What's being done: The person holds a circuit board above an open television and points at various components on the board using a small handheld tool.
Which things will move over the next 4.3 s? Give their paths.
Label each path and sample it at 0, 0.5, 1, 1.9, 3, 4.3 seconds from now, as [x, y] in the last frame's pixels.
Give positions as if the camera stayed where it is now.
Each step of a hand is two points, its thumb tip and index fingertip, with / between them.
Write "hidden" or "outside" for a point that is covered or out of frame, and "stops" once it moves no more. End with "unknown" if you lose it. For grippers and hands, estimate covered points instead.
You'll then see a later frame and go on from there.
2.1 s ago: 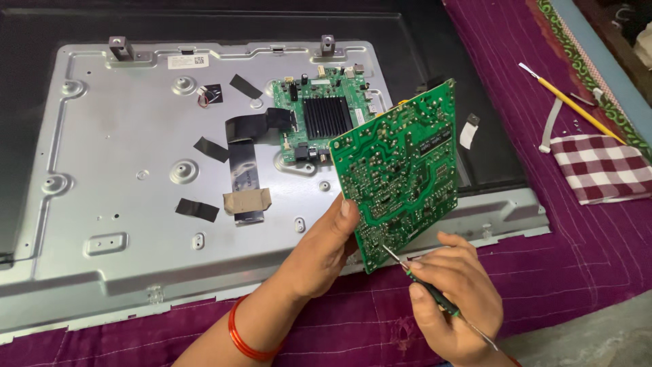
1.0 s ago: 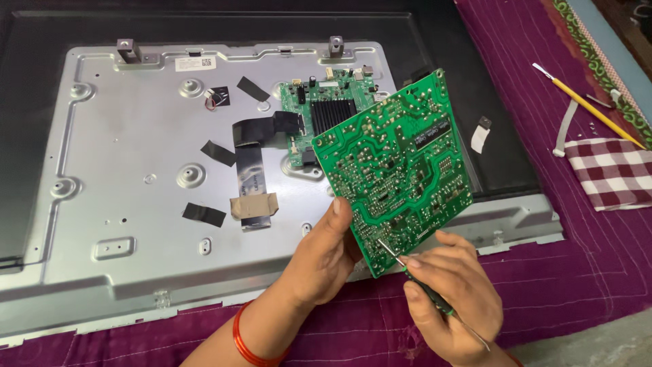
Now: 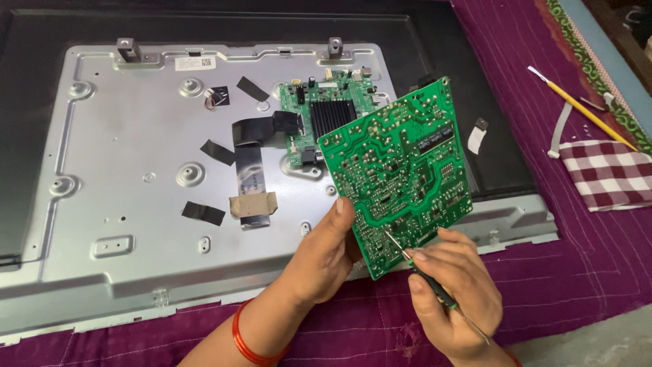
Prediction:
large green circuit board: [397, 179] [414, 192] [412, 191] [418, 205] [415, 212] [418, 215]
metal probe tool with black and green grip: [436, 288] [447, 284] [450, 278] [460, 265] [482, 251] [512, 240]
left hand: [340, 197]/[388, 186] [350, 204]/[393, 193] [350, 198]/[394, 190] [355, 206]/[399, 198] [346, 203]/[382, 207] [342, 207]/[380, 217]
right hand: [412, 273]/[418, 257] [423, 269]/[433, 251] [428, 263]/[441, 246] [440, 251]/[448, 233] [463, 238]/[475, 218] [496, 231]/[511, 209]

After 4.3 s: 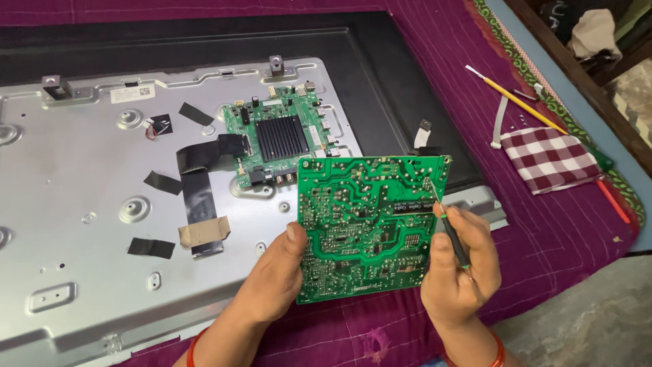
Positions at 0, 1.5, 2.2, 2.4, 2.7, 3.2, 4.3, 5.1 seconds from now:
large green circuit board: [369, 226] [376, 241] [372, 233] [374, 232] [375, 234] [371, 230] [376, 232] [371, 230]
metal probe tool with black and green grip: [455, 243] [457, 252] [452, 250] [453, 249] [455, 252] [432, 258] [391, 248] [408, 240]
left hand: [290, 228]/[336, 231] [306, 233]/[352, 222] [303, 227]/[350, 213] [301, 226]/[349, 210] [303, 229]/[348, 212] [310, 222]/[346, 228] [312, 228]/[358, 208] [307, 226]/[352, 207]
right hand: [441, 235]/[452, 213] [439, 239]/[447, 219] [435, 238]/[447, 222] [436, 237]/[448, 219] [437, 240]/[448, 222] [437, 271]/[432, 233] [387, 262]/[394, 233] [402, 248]/[412, 224]

